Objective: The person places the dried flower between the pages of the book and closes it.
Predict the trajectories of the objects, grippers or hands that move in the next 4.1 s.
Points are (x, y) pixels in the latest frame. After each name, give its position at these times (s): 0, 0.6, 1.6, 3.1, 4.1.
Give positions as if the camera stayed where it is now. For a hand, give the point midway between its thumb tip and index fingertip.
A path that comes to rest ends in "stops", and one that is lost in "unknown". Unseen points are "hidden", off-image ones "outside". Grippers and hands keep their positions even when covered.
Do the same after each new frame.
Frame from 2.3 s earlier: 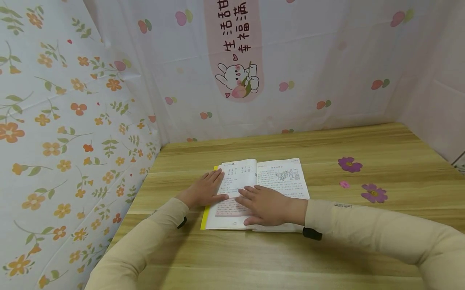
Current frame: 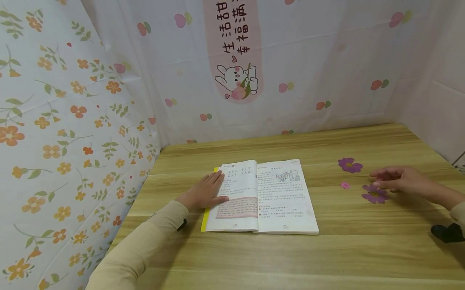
light purple dried flower: (374, 194) (375, 194) (373, 191) (316, 168) (271, 179)
right hand: (378, 180) (378, 186) (378, 186) (321, 163) (276, 174)

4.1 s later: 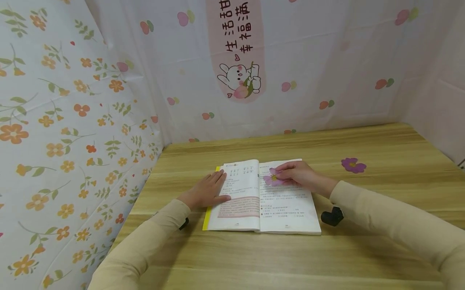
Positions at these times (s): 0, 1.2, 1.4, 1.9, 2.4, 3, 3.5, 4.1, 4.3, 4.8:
light purple dried flower: (274, 178) (267, 188) stops
right hand: (278, 174) (270, 184) (270, 184) (275, 180) (284, 170) (289, 167) (292, 168) (291, 168) (289, 164) (293, 144)

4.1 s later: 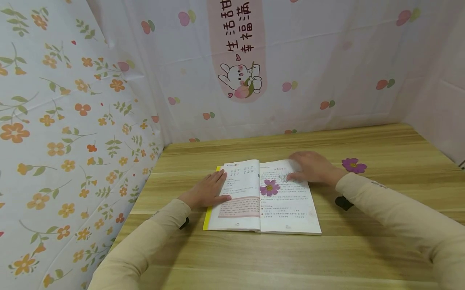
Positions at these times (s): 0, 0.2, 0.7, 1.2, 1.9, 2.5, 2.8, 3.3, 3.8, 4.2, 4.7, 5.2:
right hand: (291, 168) (290, 164) (293, 145) (281, 156) (256, 191) (250, 204) (249, 206) (247, 208) (245, 211) (245, 211) (249, 204) (281, 185)

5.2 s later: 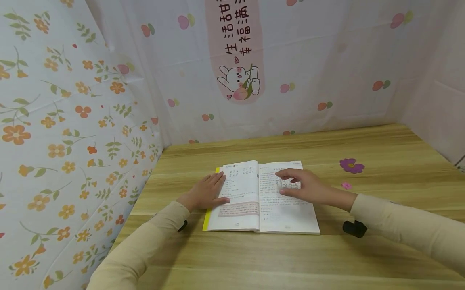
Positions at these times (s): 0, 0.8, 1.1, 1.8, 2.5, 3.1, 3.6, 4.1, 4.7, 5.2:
small pink dried flower: (347, 186) (347, 186) (347, 186) (347, 185) (347, 185) (341, 180) (307, 175) (275, 179) (265, 190) (265, 194)
right hand: (280, 185) (348, 176) (351, 178) (349, 183) (348, 185) (342, 181) (307, 175) (277, 181) (267, 190) (266, 194)

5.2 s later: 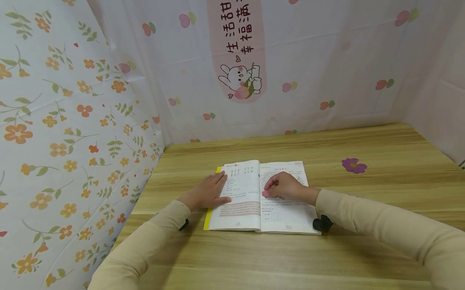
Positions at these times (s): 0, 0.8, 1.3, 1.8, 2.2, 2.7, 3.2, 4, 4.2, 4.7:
right hand: (267, 194) (278, 181) (289, 168) (294, 167) (295, 167) (292, 162) (290, 147) (264, 171) (257, 185) (248, 206)

